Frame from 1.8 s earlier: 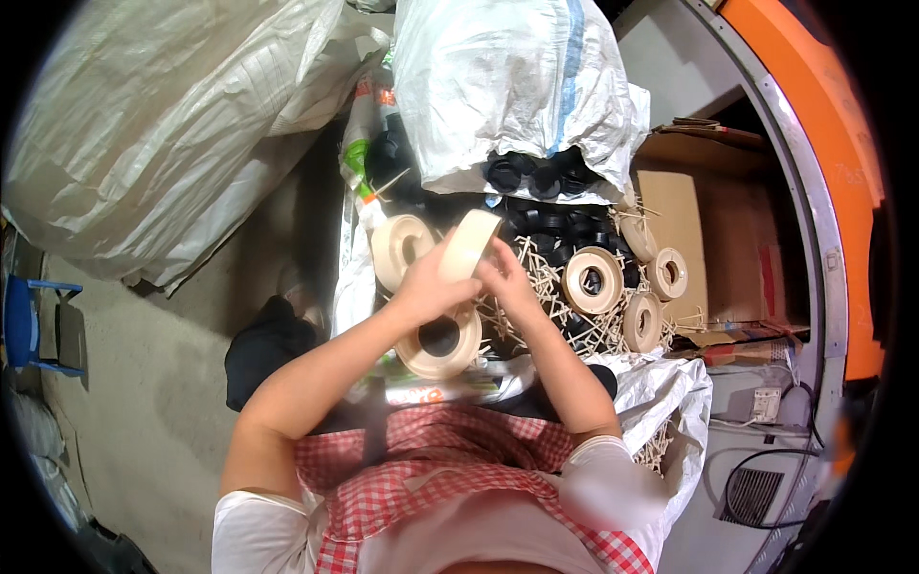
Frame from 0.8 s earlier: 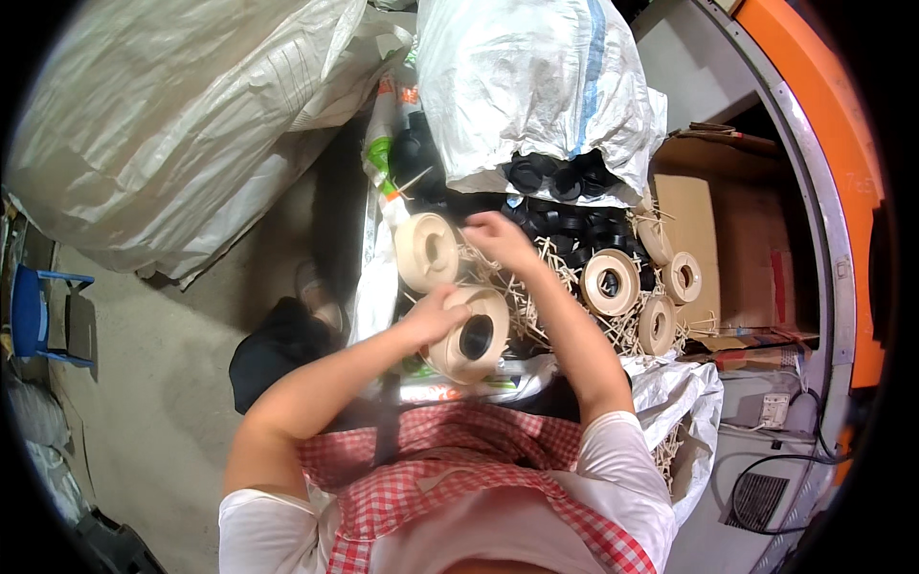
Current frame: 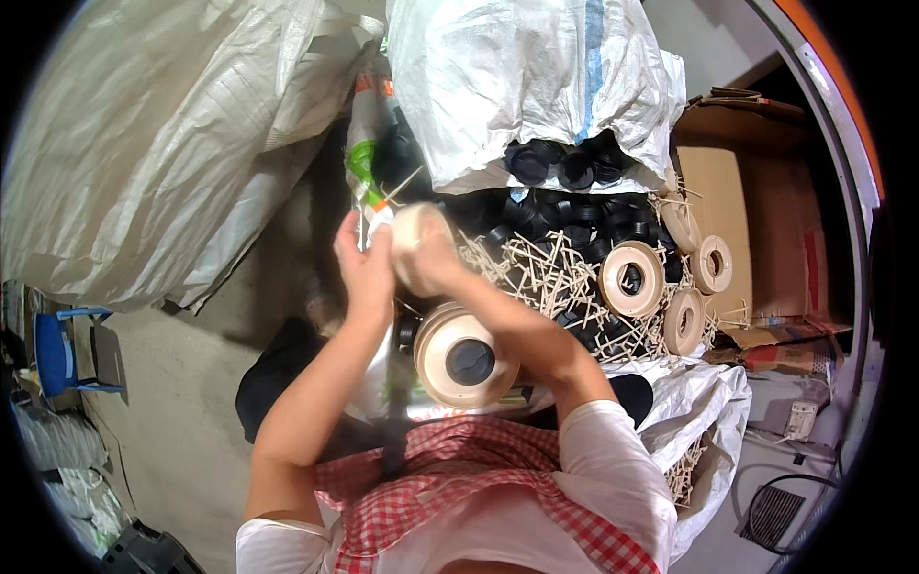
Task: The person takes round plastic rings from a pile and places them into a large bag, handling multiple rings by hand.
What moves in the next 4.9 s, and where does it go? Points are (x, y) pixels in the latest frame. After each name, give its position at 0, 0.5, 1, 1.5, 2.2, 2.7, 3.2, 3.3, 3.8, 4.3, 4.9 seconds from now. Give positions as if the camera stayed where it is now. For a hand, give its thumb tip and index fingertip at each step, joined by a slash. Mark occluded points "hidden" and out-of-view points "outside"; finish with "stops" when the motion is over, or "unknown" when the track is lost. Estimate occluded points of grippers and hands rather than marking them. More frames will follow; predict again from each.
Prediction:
beige plastic ring: (421, 248) (453, 237) (457, 249) (502, 270) (483, 345) (475, 355) stops
beige plastic ring: (632, 278) (632, 278) (632, 278) (632, 278) (640, 280) (455, 205) (420, 216) (439, 213) (462, 253) (450, 291) (444, 263)
black plastic cap: hidden (558, 158) (558, 228) (533, 281) (487, 349) (477, 359) stops
black plastic cap: hidden hidden hidden hidden hidden hidden (527, 233) (537, 213) (495, 250) hidden hidden
left hand: (382, 228)/(357, 216) (423, 241)/(409, 224) (476, 255)/(468, 224) (516, 308)/(521, 261) (474, 312)/(469, 283) (444, 227)/(432, 200) (461, 233)/(440, 198) (474, 245)/(456, 204) (475, 272)/(488, 234) (479, 280)/(487, 249) (467, 308)/(465, 250)
right hand: (408, 224)/(417, 226) (562, 163)/(578, 146) (545, 250)/(561, 241) (511, 294)/(528, 266) (617, 304)/(633, 287) (534, 207)/(545, 191) (524, 254)/(541, 232) (527, 236)/(550, 201) (498, 298)/(503, 244) (476, 303)/(490, 239) (552, 266)/(555, 270)

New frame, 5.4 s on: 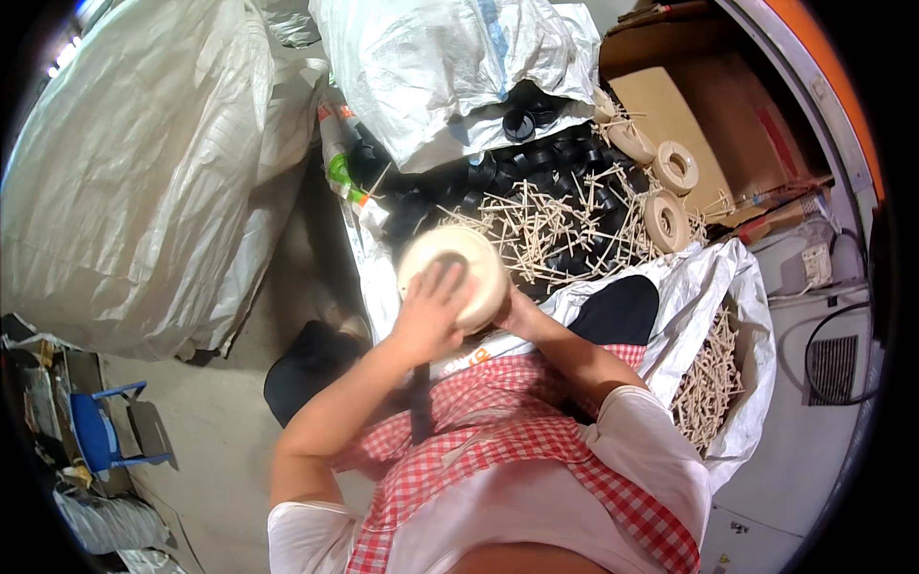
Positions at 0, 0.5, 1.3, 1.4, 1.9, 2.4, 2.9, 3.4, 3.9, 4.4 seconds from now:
beige plastic ring: (428, 282) (393, 272) hidden hidden hidden hidden hidden hidden hidden hidden
beige plastic ring: (452, 277) (368, 270) hidden hidden hidden hidden hidden hidden hidden hidden
beige plastic ring: (666, 222) (666, 222) (666, 222) (666, 222) (667, 220) (510, 204) (506, 204) (496, 197) (518, 220) (529, 212)
black plastic cap: hidden hidden hidden hidden hidden hidden (585, 159) (567, 201) (536, 229) hidden
left hand: (456, 332)/(475, 279) (385, 304)/(362, 260) unknown
right hand: (502, 267)/(475, 271) (454, 272)/(442, 273) unknown

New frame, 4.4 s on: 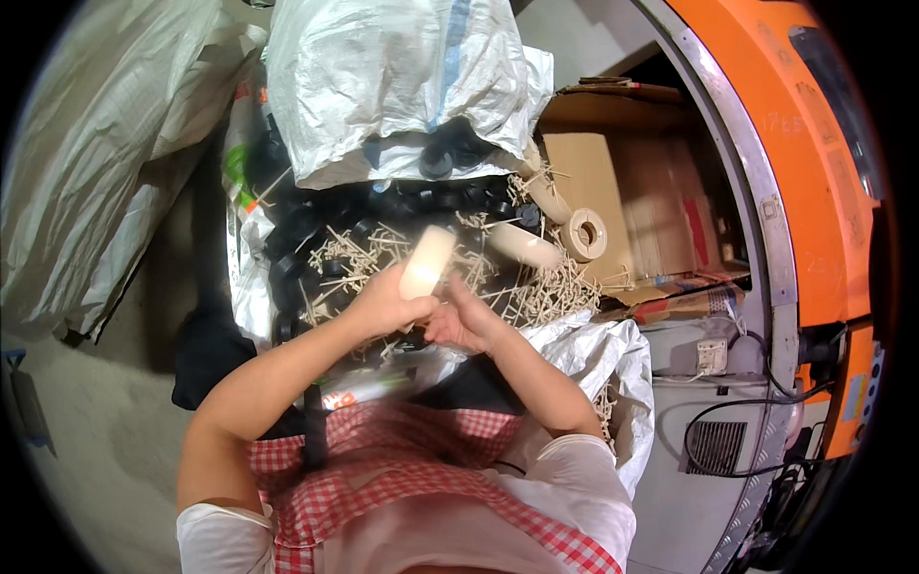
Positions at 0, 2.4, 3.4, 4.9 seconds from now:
beige plastic ring: (425, 270) (326, 321) stops
beige plastic ring: (524, 247) (412, 268) (374, 309) (371, 327)
beige plastic ring: (549, 199) (549, 199) (540, 212) (389, 247)
left hand: (434, 301)/(433, 271) (427, 293)/(428, 262) (378, 285)/(367, 255) (386, 253)/(391, 229)
right hand: (435, 292)/(430, 265) (415, 293)/(418, 255) (529, 238)/(541, 217) (440, 241)/(455, 205)

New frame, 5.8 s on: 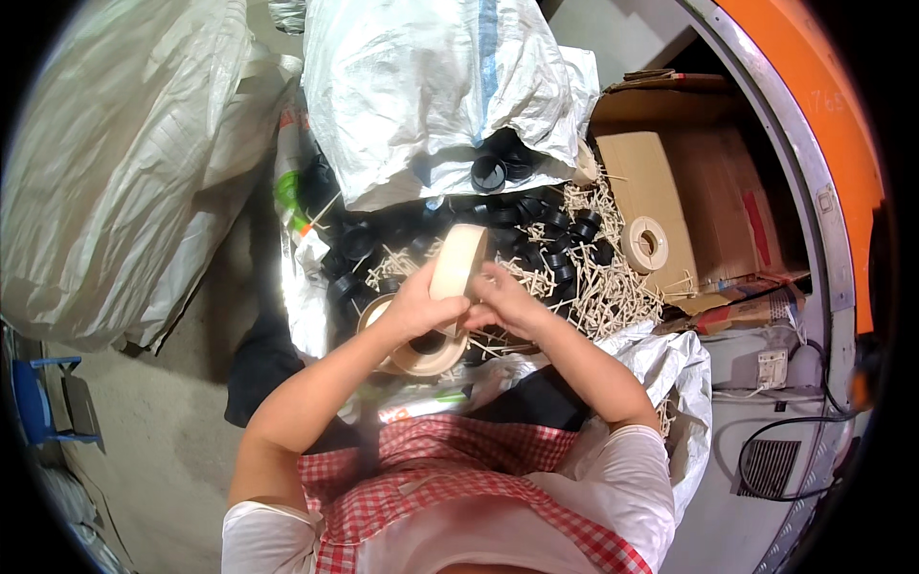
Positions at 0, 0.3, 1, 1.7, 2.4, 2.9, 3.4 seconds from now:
beige plastic ring: (458, 273) (458, 271) (428, 342) stops
beige plastic ring: (645, 244) (645, 244) (653, 248) (399, 205) (416, 266) (421, 285) (430, 308)
black plastic cap: (481, 277) (480, 280) (433, 339) (434, 340) (434, 340) (434, 340) hidden
black plastic cap: (488, 174) (488, 174) (488, 174) (486, 184) (448, 274) hidden hidden
left hand: (466, 301)/(462, 267) (464, 304)/(460, 267) (417, 314)/(406, 290) (382, 229)/(360, 211) (429, 281)/(430, 246) (440, 300)/(439, 269) (439, 341)/(433, 288)
right hand: (466, 301)/(464, 261) (493, 273)/(474, 285) (634, 265)/(651, 250) (503, 182)/(509, 176) (442, 292)/(443, 238) (445, 290)/(439, 272) (437, 305)/(457, 262)

